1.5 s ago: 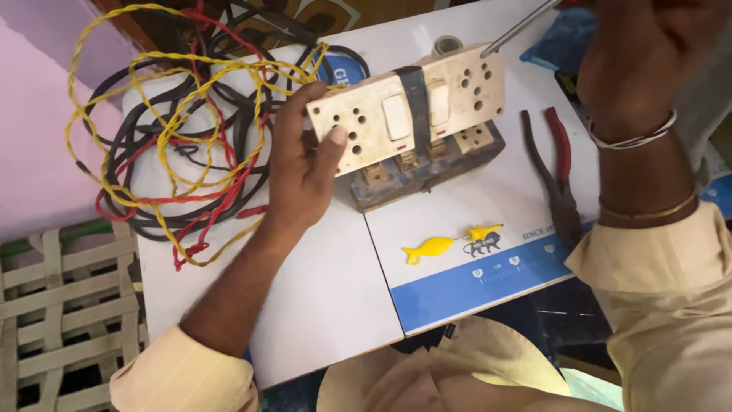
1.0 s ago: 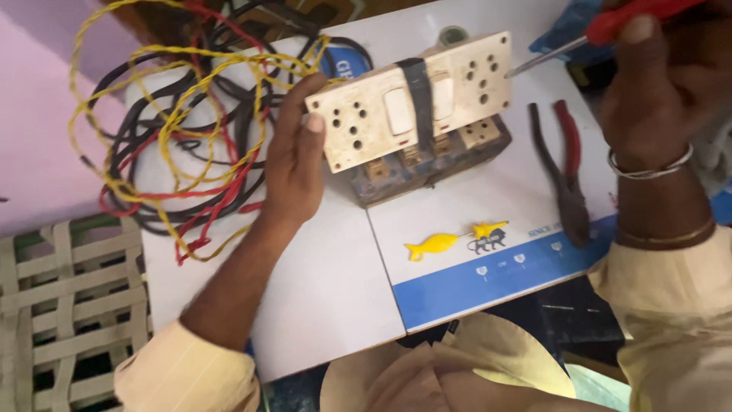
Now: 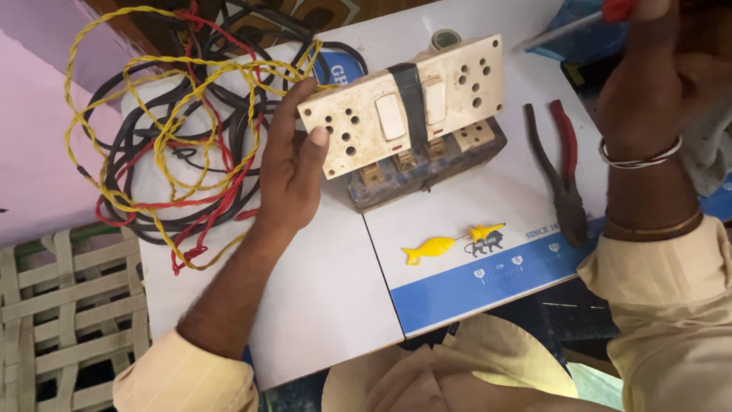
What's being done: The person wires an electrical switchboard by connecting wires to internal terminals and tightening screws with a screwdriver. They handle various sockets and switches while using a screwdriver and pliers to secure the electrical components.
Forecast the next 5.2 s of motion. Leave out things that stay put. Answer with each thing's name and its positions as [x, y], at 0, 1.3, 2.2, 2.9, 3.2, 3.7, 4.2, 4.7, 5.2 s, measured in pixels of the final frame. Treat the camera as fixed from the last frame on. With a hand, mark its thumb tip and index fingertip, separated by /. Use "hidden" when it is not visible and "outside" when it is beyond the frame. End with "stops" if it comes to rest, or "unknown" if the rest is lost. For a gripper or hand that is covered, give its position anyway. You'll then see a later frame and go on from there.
red-handled screwdriver: [609, 11] [498, 148] hidden [510, 157] stops
yellow tester screwdriver: [452, 241] [452, 241] [475, 183] [479, 187] [484, 191] [489, 209] [598, 110] [583, 101] [563, 119]
left hand: [321, 133]/[308, 84] [326, 132]/[306, 83] [325, 133]/[306, 83] [323, 134]/[305, 85] [322, 133]/[305, 84] [322, 131]/[306, 83] [320, 133]/[303, 83] [337, 144]/[304, 87] [331, 134]/[304, 90]
right hand: [650, 4]/[634, 39] [508, 171]/[502, 151] [474, 205]/[491, 124] [481, 198]/[481, 152] [484, 198]/[499, 139] [475, 222]/[494, 179] [571, 112]/[684, 84] [552, 102]/[647, 85] [550, 114]/[621, 122]

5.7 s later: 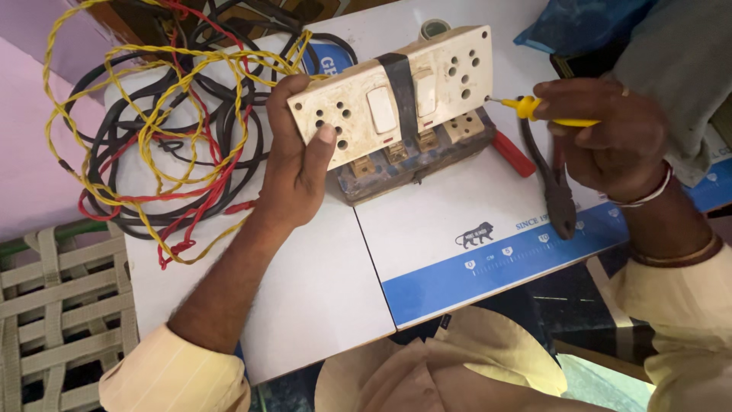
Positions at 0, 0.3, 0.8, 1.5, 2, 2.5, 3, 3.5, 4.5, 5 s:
yellow tester screwdriver: [549, 113] [546, 108] [541, 113] [519, 108] [546, 99] [556, 100] [541, 115] [532, 118] stops
right hand: [555, 116]/[574, 122] [531, 115]/[580, 100] [573, 132]/[570, 141] [556, 146]/[540, 118] [542, 107]/[562, 83] [554, 124]/[571, 94] [558, 134]/[560, 116] [555, 159]/[520, 91] [536, 133]/[528, 109] [533, 126]/[526, 108]

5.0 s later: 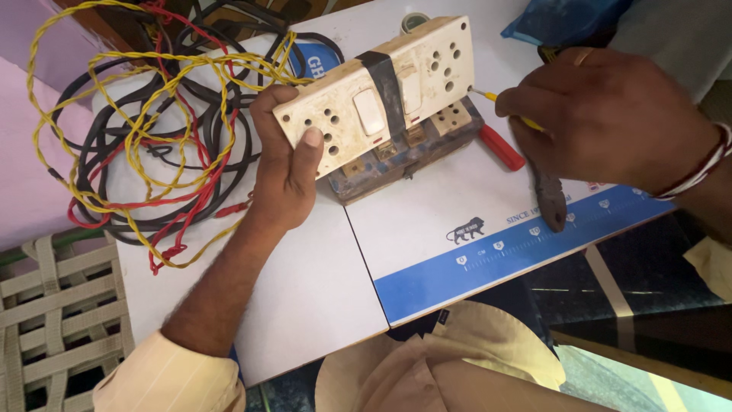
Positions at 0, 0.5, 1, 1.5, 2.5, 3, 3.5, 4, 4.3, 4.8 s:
white switchboard with black tape: [377, 95] [378, 94] [377, 93] [382, 95] [362, 98] stops
yellow tester screwdriver: [517, 113] [533, 104] [537, 105] [507, 108] [523, 85] [511, 94] [514, 80] [476, 98] [514, 85] [519, 91]
left hand: [311, 130]/[296, 94] [313, 130]/[296, 95] [309, 129]/[293, 94] [322, 129]/[297, 97] [303, 107]/[280, 88] [296, 118]/[284, 96] [300, 118]/[285, 97] [305, 115]/[287, 101] [308, 116]/[291, 95] [307, 118]/[289, 96]
right hand: [522, 121]/[515, 103] [522, 110]/[519, 87] [536, 122]/[532, 96] [533, 138]/[528, 115] [530, 101]/[522, 79] [530, 115]/[522, 88] [519, 75]/[519, 57] [528, 123]/[537, 100] [530, 79]/[530, 64] [530, 95]/[527, 77]

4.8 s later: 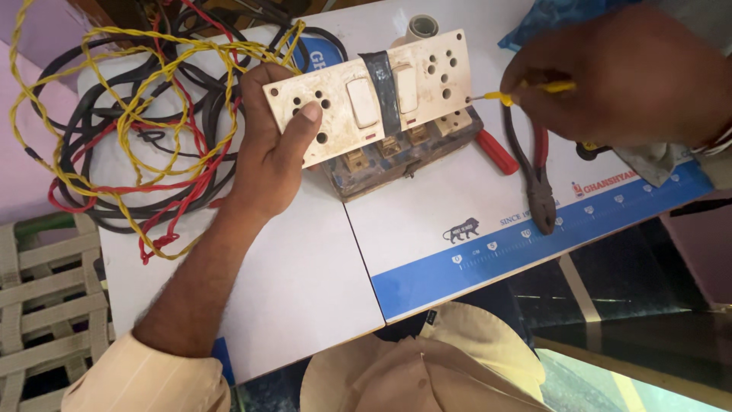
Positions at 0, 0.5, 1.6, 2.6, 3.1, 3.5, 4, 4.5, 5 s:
white switchboard with black tape: [372, 96] [369, 96] [377, 95] [353, 68] [347, 67] [312, 45] [348, 58] [411, 32] [467, 69]
yellow tester screwdriver: [524, 93] [496, 97] [464, 178] [437, 193] stops
twisted yellow wire: [135, 105] [135, 105] [135, 105] [135, 105] [135, 105] [135, 105] [135, 105] [135, 105] [179, 107]
dark switchboard with bulb holder: [400, 149] [400, 149] [400, 149] [400, 149] [401, 125] [403, 112] [402, 125] stops
left hand: [311, 110]/[293, 87] [310, 110]/[290, 84] [304, 112]/[294, 87] [278, 109]/[262, 86] [265, 106]/[245, 78] [230, 97]/[216, 74] [287, 123]/[224, 67] [334, 155]/[301, 78] [290, 88]/[281, 27]
right hand: [531, 99]/[528, 82] [587, 121]/[543, 99] [485, 215]/[458, 184] [435, 178]/[431, 119] [418, 172]/[410, 128] [434, 171]/[426, 115] [434, 23]/[390, 0] outside outside

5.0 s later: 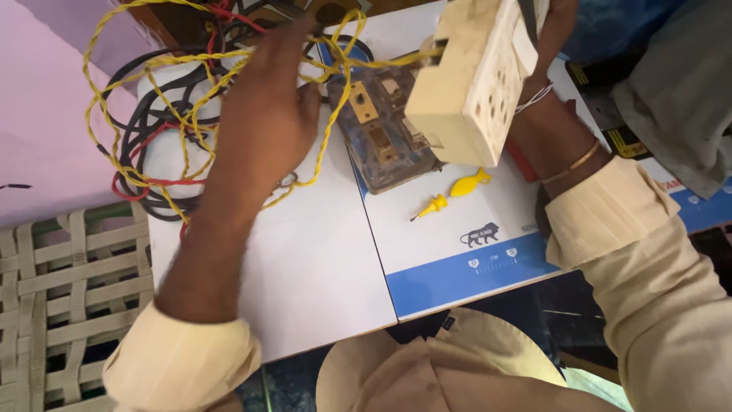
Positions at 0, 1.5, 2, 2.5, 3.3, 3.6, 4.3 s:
white switchboard with black tape: [486, 69] hidden hidden [423, 28] [382, 86] [400, 71] [362, 52]
twisted yellow wire: [206, 97] [205, 88] [218, 96] [221, 100] [214, 94] [206, 95] [198, 97]
left hand: [311, 86]/[303, 28] [282, 56]/outside [349, 130]/[335, 107] [403, 151]/[410, 124] [429, 1]/outside unknown

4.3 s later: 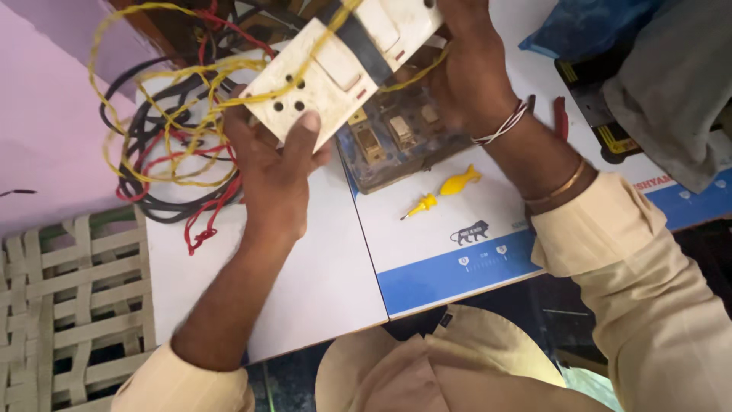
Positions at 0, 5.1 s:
white switchboard with black tape: [349, 59] [494, 37]
twisted yellow wire: [177, 105] [198, 150]
left hand: [315, 123]/[271, 95] [390, 29]/[380, 13]
right hand: [416, 26]/outside [405, 42]/[390, 33]

